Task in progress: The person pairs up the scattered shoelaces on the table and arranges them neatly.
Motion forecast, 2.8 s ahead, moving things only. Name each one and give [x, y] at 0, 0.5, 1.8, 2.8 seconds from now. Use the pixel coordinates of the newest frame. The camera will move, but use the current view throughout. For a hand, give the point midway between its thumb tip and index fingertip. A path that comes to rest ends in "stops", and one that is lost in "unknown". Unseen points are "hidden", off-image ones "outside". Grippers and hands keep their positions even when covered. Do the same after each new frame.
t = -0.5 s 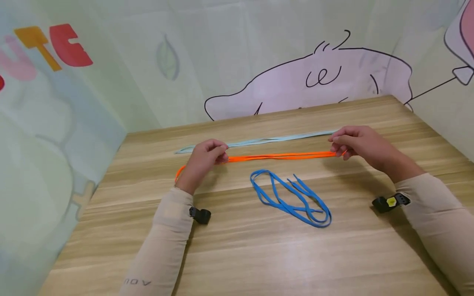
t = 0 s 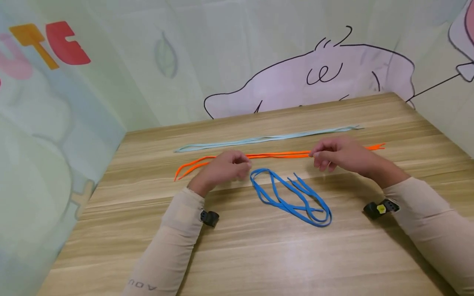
blue shoelace: [285, 183] [285, 183] [292, 199] [292, 199]
left hand: [242, 166] [253, 179] [247, 182] [252, 178]
right hand: [303, 157] [293, 186] [299, 194] [301, 162]

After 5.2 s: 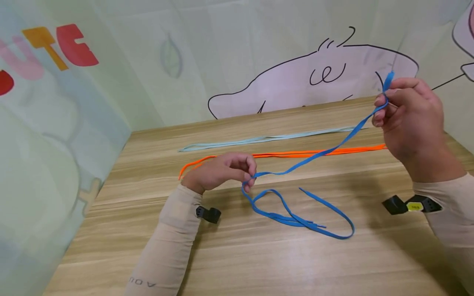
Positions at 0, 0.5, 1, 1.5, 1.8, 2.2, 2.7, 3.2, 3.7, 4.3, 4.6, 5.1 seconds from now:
blue shoelace: [298, 166] [294, 144] [284, 147] [281, 149] [282, 150] [280, 160] [281, 168] [282, 173] stops
left hand: [242, 177] [230, 166] [218, 158] [204, 150] [204, 151] [206, 161] [205, 175] [203, 179] [202, 180] [200, 181] [204, 175] [211, 171]
right hand: [377, 89] [375, 90] [373, 112] [365, 128] [364, 136] [358, 149] [356, 155] [358, 159] [363, 160] [369, 159] [367, 155] [364, 152]

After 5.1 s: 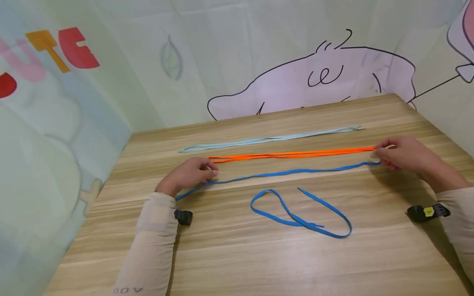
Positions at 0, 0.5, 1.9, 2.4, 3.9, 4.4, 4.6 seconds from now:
blue shoelace: [301, 221] [301, 221] [301, 221] [298, 229] [280, 212] [269, 196] [263, 188]
left hand: [210, 172] [222, 173] [258, 195] [253, 203] [237, 185] [229, 174] [226, 169]
right hand: [361, 152] [340, 156] [293, 186] [295, 197] [306, 182] stops

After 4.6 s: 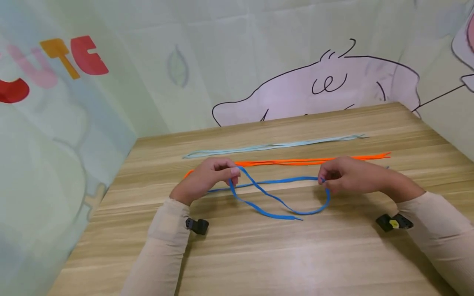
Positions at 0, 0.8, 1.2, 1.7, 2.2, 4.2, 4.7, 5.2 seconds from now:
blue shoelace: [267, 193] [253, 173] [251, 169] [254, 163] [261, 159] [287, 176] [284, 181] [284, 183]
left hand: [230, 174] [215, 159] [209, 157] [204, 154] [202, 154] [210, 175] [202, 184] [196, 187]
right hand: [313, 186] [313, 192] [319, 188] [327, 180] [340, 169] unknown

